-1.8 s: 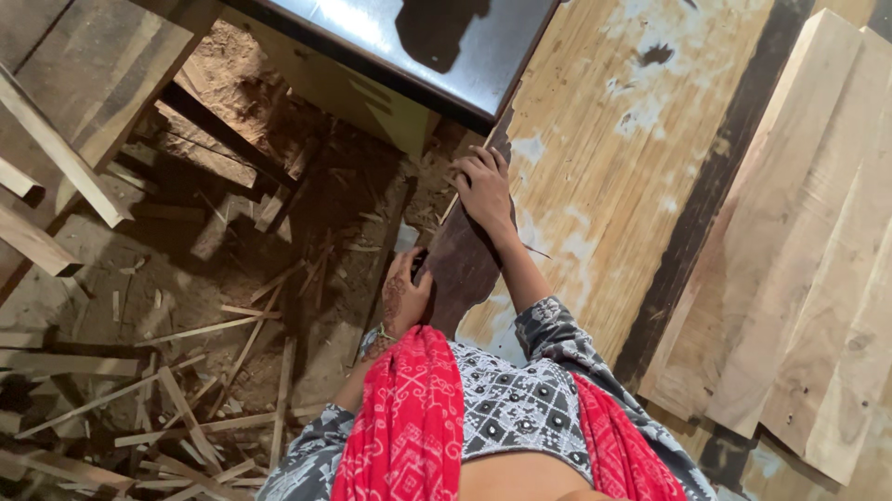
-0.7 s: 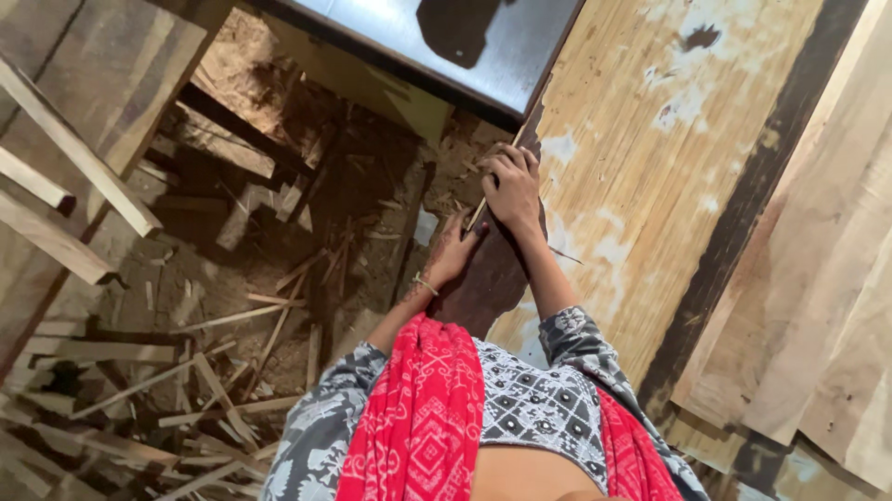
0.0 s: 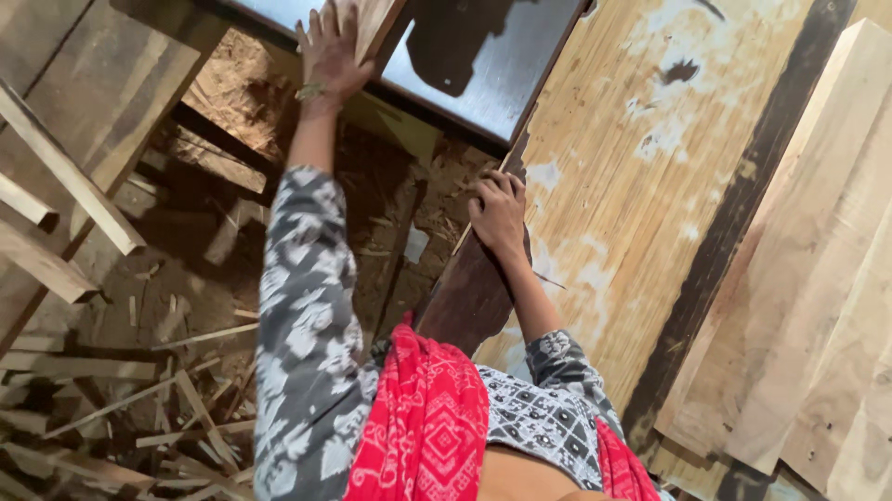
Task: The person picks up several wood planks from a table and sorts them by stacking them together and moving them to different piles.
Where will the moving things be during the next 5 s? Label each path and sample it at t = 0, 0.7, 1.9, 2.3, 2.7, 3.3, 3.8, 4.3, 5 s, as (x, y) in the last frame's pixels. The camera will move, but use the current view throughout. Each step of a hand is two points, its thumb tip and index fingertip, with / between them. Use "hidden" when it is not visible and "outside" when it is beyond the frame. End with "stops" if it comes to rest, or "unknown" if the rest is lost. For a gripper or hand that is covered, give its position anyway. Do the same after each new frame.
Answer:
brown wood plank: (374, 21) (325, 89) (457, 173) (523, 30) hidden hidden hidden hidden hidden
pale gray-streaked wood plank: hidden hidden hidden hidden hidden hidden (306, 3) (283, 11) (350, 192)
left hand: (370, 60)/(338, 1) (309, 171)/(274, 114) (400, 341)/(379, 285) (494, 76)/(493, 56) (562, 118)/(567, 101) (461, 268)/(453, 245) (377, 129)/(348, 84) (278, 80)/(236, 16) (358, 324)/(321, 280)
right hand: (473, 196)/(471, 186) (481, 190)/(478, 187) (446, 237)/(442, 209) (518, 140)/(537, 107) (543, 160)/(551, 138) (520, 179)/(524, 152) (462, 234)/(460, 214) (466, 216)/(462, 199) (397, 177)/(392, 179)

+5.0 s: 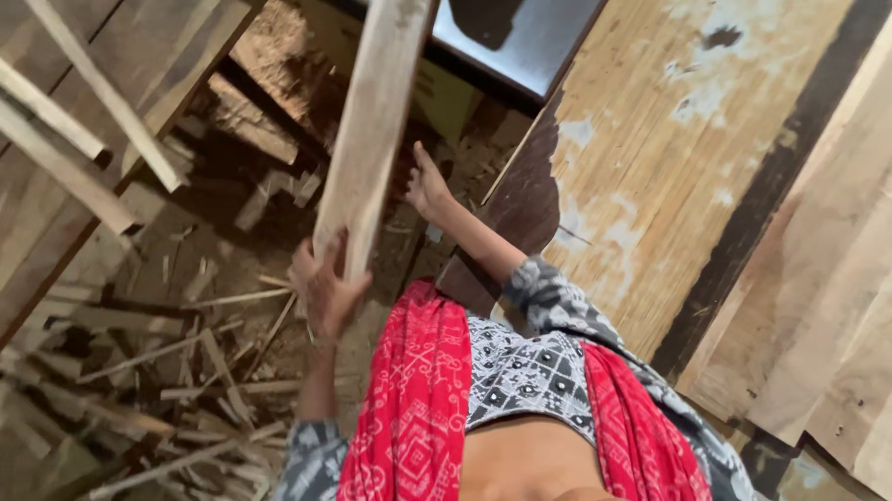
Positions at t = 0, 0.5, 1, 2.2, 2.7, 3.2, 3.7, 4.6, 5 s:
pale gray-streaked wood plank: (374, 139) (482, 180) (635, 209) (811, 229) (821, 201) stops
thin wood strip: hidden (463, 80) (463, 80) (381, 155) hidden hidden hidden hidden hidden
long thin wood strip: hidden hidden hidden hidden (381, 13) (392, 134) (456, 122) hidden hidden
left hand: (372, 275)/(341, 228) (413, 331)/(378, 272) (586, 231)/(591, 208) (417, 194)/(401, 182) (357, 74)/(349, 31) (304, 220)/(309, 202) (432, 227)/(428, 207) (385, 210)/(382, 201) (372, 31)/outside
right hand: (420, 141)/(415, 147) (526, 159)/(494, 150) (733, 171)/(719, 151) (675, 277)/(686, 257) (534, 226)/(538, 203) (535, 220)/(538, 198) (540, 218)/(543, 202) stops

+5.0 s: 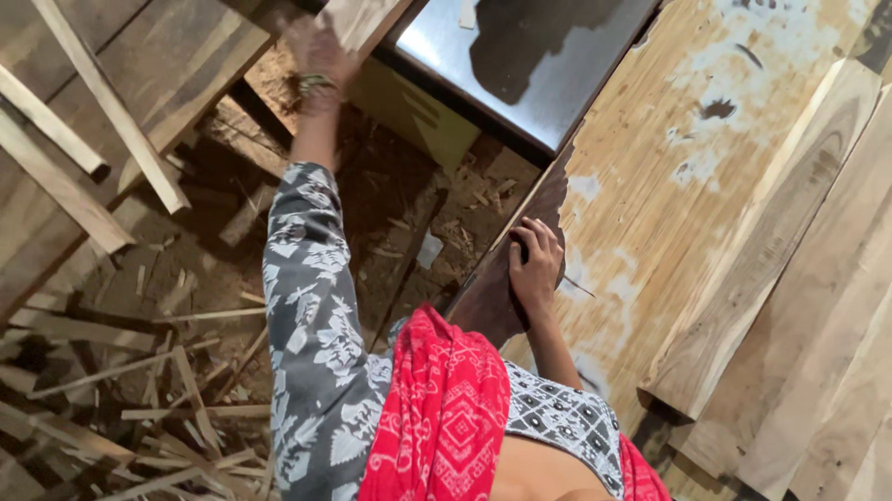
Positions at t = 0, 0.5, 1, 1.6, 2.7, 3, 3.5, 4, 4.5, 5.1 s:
brown wood plank: (360, 22) (332, 73) (389, 185) (505, 227) (714, 270) (709, 277) (733, 279) (732, 267) (722, 252) (758, 299)
left hand: (359, 53)/(323, 4) (303, 145)/(283, 89) (368, 358)/(335, 320) (422, 343)/(415, 276) (626, 356)/(654, 288) (634, 351)/(662, 284) (635, 331)/(654, 287) (481, 277)/(458, 237) (461, 286)/(440, 249) (607, 266)/(594, 241)
right hand: (514, 244)/(514, 229) (509, 239)/(505, 225) (421, 160)/(409, 158) (549, 191)/(546, 184) (750, 403)/(763, 401) (760, 389)/(777, 392) (688, 357)/(708, 357) (628, 323)/(673, 306) (632, 294)/(697, 295) (622, 394)/(685, 369)

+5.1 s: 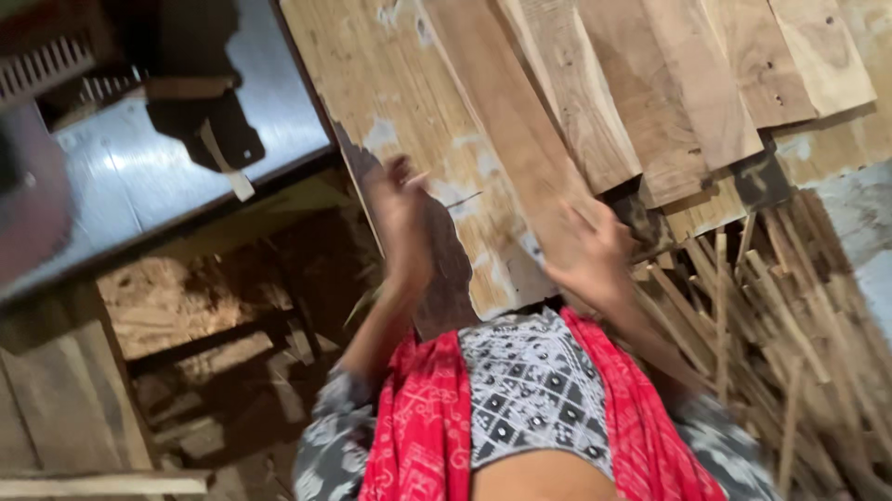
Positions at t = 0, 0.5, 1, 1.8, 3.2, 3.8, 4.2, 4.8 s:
brown wood plank: (509, 118) (523, 147) (566, 57) outside stops
tan wood plank with pale edges: hidden hidden hidden hidden (193, 223) (341, 288) (314, 254) outside
left hand: (430, 183)/(408, 170) (488, 147)/(471, 130) (542, 66)/(502, 32) (399, 80)/(366, 47) (283, 305)/(204, 306) (472, 475)/(405, 478) (414, 419)/(338, 412) (264, 14)/outside
right hand: (544, 261)/(560, 196) (593, 340)/(606, 284) (574, 197)/(582, 143) (453, 136)/(447, 120) (372, 191)/(358, 167) (381, 328)/(354, 328) (318, 202)/(312, 217) (410, 149)/(402, 141)

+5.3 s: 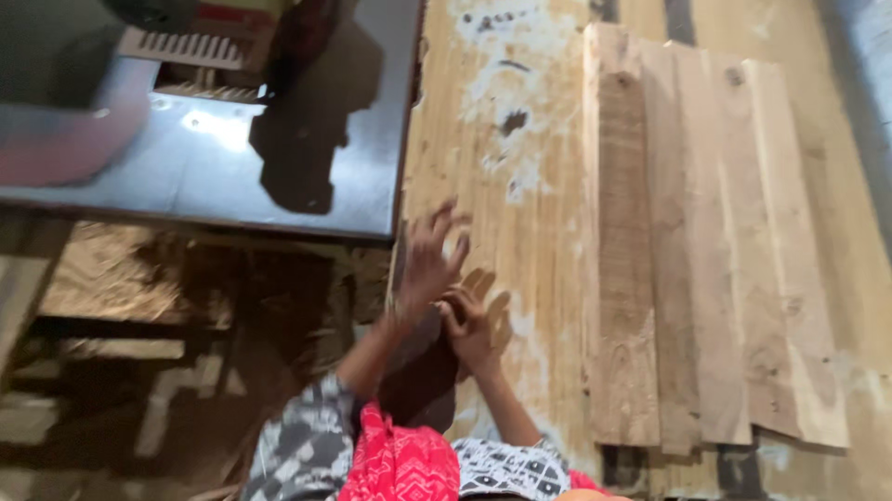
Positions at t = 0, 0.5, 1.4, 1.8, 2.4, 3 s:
left hand: (464, 238)/(464, 218) (422, 387)/(397, 352) (418, 382)/(401, 348) (424, 384)/(409, 350) (419, 386)/(402, 352) (404, 386)/(383, 354)
right hand: (444, 304)/(441, 293) (451, 334)/(444, 323) outside outside (456, 421)/(416, 425) (373, 360)/(365, 357)

